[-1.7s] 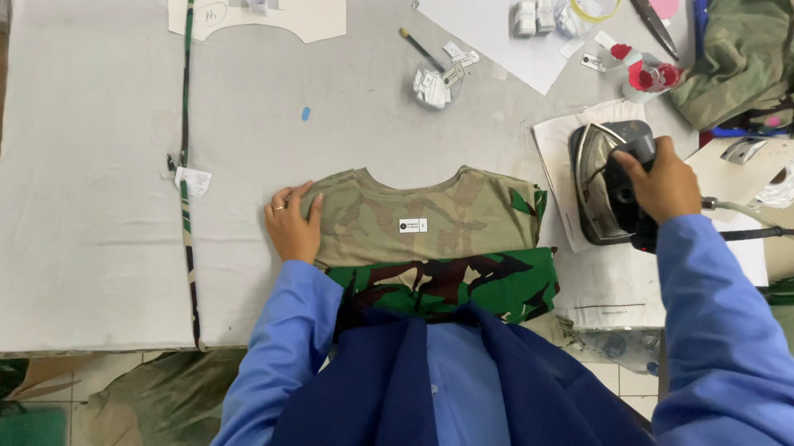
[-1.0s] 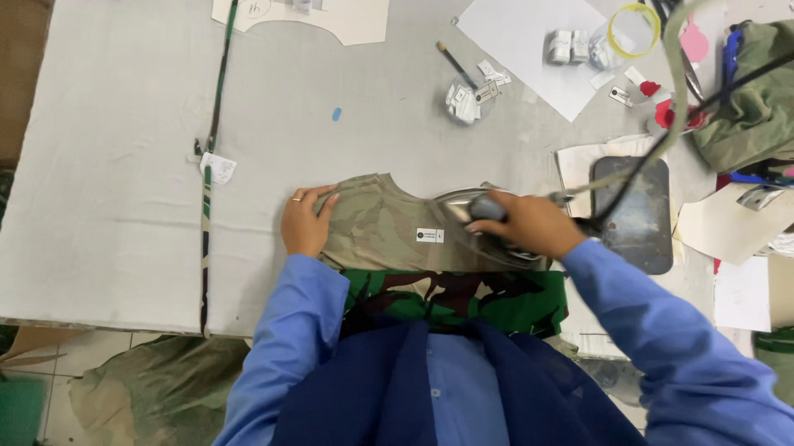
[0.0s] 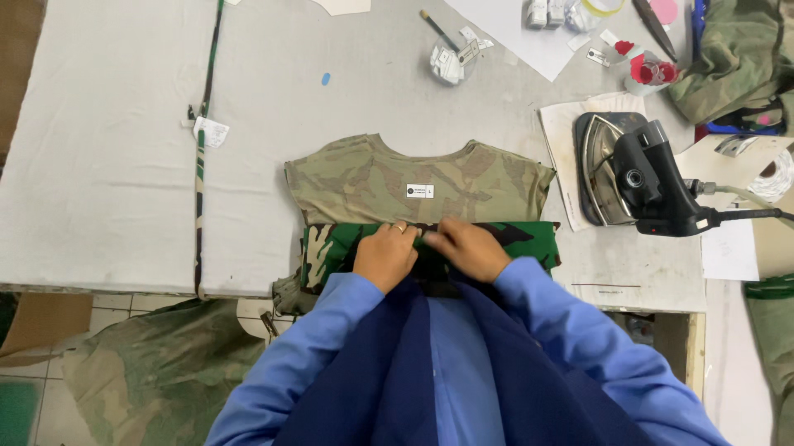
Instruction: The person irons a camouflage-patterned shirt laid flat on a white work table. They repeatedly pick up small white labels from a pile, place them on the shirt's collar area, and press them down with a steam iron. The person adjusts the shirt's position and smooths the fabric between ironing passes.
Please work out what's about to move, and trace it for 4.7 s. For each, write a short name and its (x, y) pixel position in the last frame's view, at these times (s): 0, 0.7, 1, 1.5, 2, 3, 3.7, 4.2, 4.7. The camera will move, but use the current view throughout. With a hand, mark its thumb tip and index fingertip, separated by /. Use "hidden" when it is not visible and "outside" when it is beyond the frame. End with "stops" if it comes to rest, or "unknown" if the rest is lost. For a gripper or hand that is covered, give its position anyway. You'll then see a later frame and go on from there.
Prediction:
black and silver steam iron: (635, 173) (635, 173) (635, 173) (635, 173) (635, 173) (635, 173) (598, 164) (446, 183) (625, 176)
camouflage shirt panel: (429, 251) (425, 192) (422, 192) (420, 185) stops
small white size label: hidden hidden hidden hidden (447, 109) (422, 189) stops
left hand: (414, 247)/(413, 238) (356, 163)/(342, 165) (341, 173)/(332, 169) (406, 207)/(404, 170) (385, 182)/(364, 148) (408, 192)/(363, 149) (349, 164)/(336, 143) (314, 159)/(303, 135) (347, 180)/(334, 160)
right hand: (428, 237)/(443, 243) (499, 161)/(507, 162) (497, 155)/(507, 157) (467, 124)/(473, 113) (462, 116)/(459, 111) (434, 192)/(457, 179) (573, 137)/(599, 123) (410, 189)/(426, 169) (612, 144)/(657, 136)

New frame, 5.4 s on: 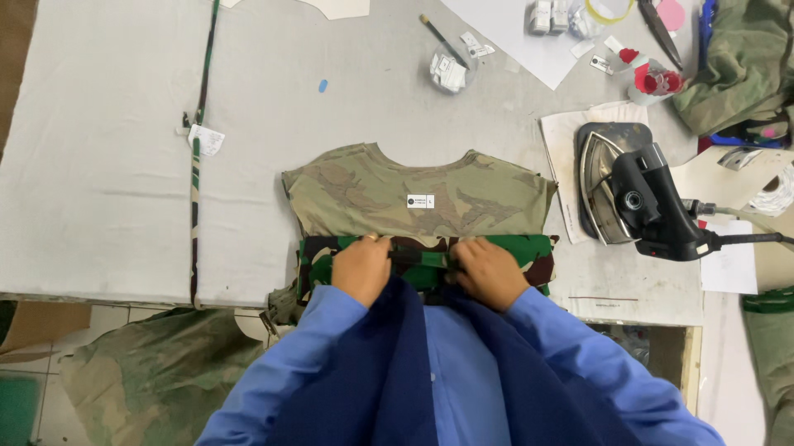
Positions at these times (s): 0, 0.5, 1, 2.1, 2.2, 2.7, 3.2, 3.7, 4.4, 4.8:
black and silver steam iron: (633, 191) (633, 191) (633, 191) (633, 191) (633, 191) (633, 191) (633, 191) (633, 191) (629, 190) (494, 191)
camouflage shirt panel: (426, 263) (424, 205) stops
small white size label: hidden hidden hidden (462, 77) (449, 124) (424, 208) stops
left hand: (387, 260)/(383, 254) (349, 174)/(338, 173) (342, 174)/(323, 155) (398, 219)/(388, 177) (403, 196)/(393, 179) (418, 211)/(400, 195) (407, 208)/(362, 163) (406, 210)/(362, 163) (346, 186)/(330, 162) (325, 168)/(324, 167)
right hand: (458, 278)/(458, 258) (501, 174)/(508, 178) (487, 166)/(498, 155) (470, 79)/(468, 71) (450, 118)/(459, 112) (430, 212)/(434, 200) (431, 210)/(456, 194) (430, 210)/(454, 196) (641, 157)/(669, 156) (466, 202)/(471, 166)

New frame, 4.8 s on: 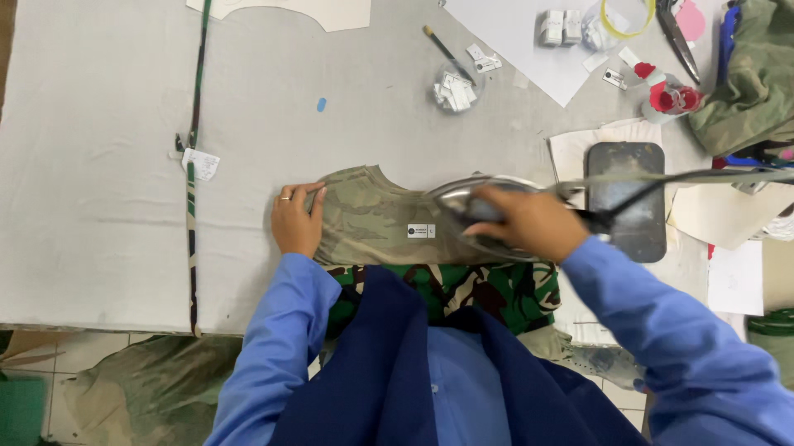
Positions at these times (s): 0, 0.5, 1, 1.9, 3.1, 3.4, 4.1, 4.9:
black and silver steam iron: (499, 218) (524, 216) (646, 215) stops
camouflage shirt panel: (443, 289) (443, 289) (430, 293) (423, 228) stops
small white size label: hidden hidden hidden hidden hidden (441, 187) (424, 229) (422, 227)
left hand: (323, 190)/(321, 188) (314, 192)/(308, 192) (401, 336)/(385, 334) (337, 205)/(332, 201) (386, 219)/(368, 181) (426, 209)/(419, 190) (406, 231)/(355, 189) (407, 230)/(355, 188)
right hand: (470, 234)/(474, 194) (502, 204)/(513, 177) (619, 195)/(661, 156) (519, 199)/(519, 193) (476, 85)/(471, 75) (446, 180)/(448, 176) (434, 230)/(465, 221) (432, 229)/(464, 220)

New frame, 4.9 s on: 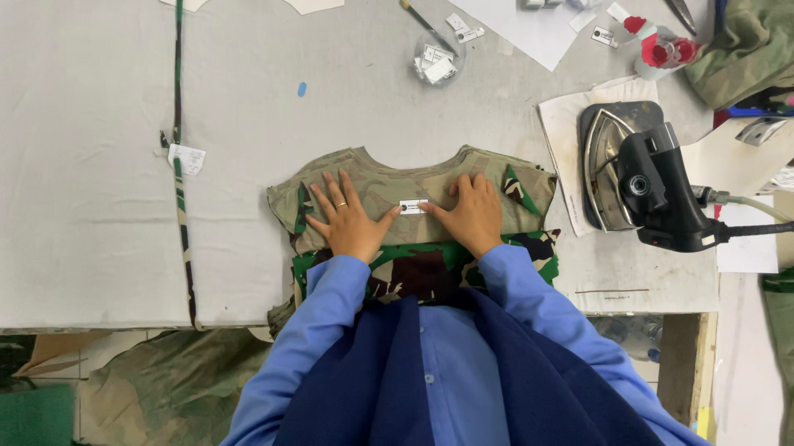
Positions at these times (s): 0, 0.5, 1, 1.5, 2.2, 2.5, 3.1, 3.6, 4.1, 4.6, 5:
black and silver steam iron: (636, 172) (636, 172) (419, 203) (620, 171) (638, 175) stops
camouflage shirt panel: (424, 270) (424, 270) (424, 270) (424, 270) (424, 274) (423, 273) (421, 270) (416, 209) stops
left hand: (397, 211)/(342, 172) (342, 193)/(316, 167) (314, 176)/(310, 175) (314, 174)/(310, 175) (426, 279)/(418, 265) (426, 292)/(414, 268) (385, 274)/(384, 268) (327, 180)/(321, 177) (359, 194)/(352, 166) (372, 204)/(344, 168) (376, 209)/(345, 175)
right hand: (423, 208)/(455, 196) (634, 139)/(665, 124) (376, 234)/(372, 202) (597, 140)/(623, 130) (429, 262)/(435, 262) (430, 263)/(434, 263) (464, 269)/(464, 258) (494, 174)/(502, 169) (476, 167)/(482, 154) (447, 70)/(451, 67) (420, 239)/(428, 221)

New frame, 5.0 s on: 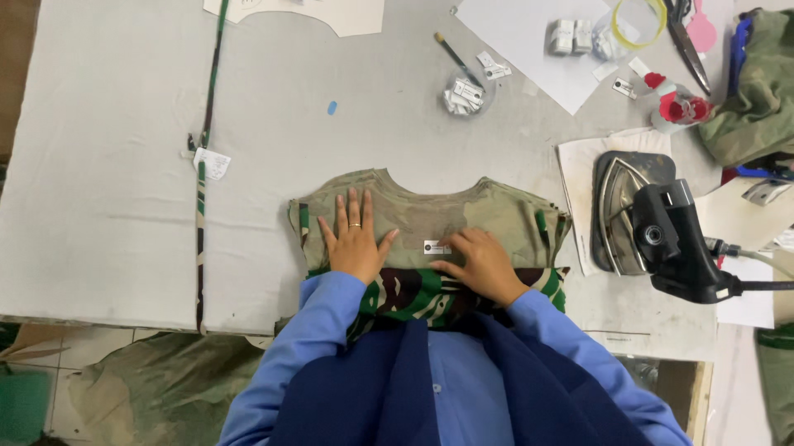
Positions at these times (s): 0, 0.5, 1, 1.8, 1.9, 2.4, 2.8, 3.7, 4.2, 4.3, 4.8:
black and silver steam iron: (650, 222) (650, 222) (650, 222) (554, 214) (476, 223) (613, 223) (654, 229) stops
camouflage shirt panel: (437, 295) (437, 295) (437, 295) (437, 295) (437, 295) (437, 295) (437, 295) (429, 235) (430, 231) stops
small white size label: (438, 248) (428, 233) (430, 233) (433, 234) (433, 234) (433, 234) (433, 234) hidden hidden hidden hidden
left hand: (395, 230)/(367, 194) (416, 236)/(368, 189) (416, 237)/(369, 188) (340, 191)/(337, 183) (336, 190)/(338, 182) (333, 190)/(334, 183) (381, 228)/(372, 204) (354, 223)/(341, 218) (355, 205)/(346, 199) (353, 204)/(346, 197) (410, 255)/(397, 214)
right hand: (435, 263)/(444, 247) (436, 234)/(465, 227) (436, 235)/(465, 227) (527, 218)/(535, 183) (446, 244)/(444, 210) (593, 195)/(607, 181) (605, 207)/(641, 181) (519, 226)/(529, 213) (516, 197)/(524, 195) (504, 204)/(517, 198) (464, 97)/(468, 88)

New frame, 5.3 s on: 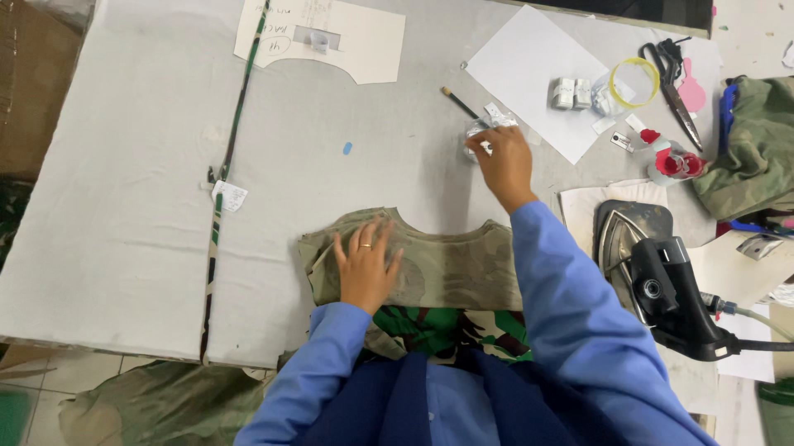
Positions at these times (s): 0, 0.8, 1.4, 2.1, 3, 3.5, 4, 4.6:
black and silver steam iron: (650, 274) (650, 274) (650, 274) (650, 274) (652, 279) (486, 263) (597, 270) (653, 309)
small white size label: hidden (452, 192) (441, 269) stops
left hand: (398, 251)/(390, 226) (421, 247)/(420, 241) (415, 273)/(381, 238) (424, 273)/(377, 228) (392, 254)/(368, 222) (348, 228)/(347, 219) (390, 319)/(388, 313) (398, 321)/(385, 314)
right hand: (468, 144)/(476, 142) (444, 195)/(446, 181) (449, 269)/(465, 257) (446, 271)/(476, 263) (645, 245)/(685, 234) (453, 291)/(465, 258) (582, 245)/(605, 231) (411, 350)/(415, 311)

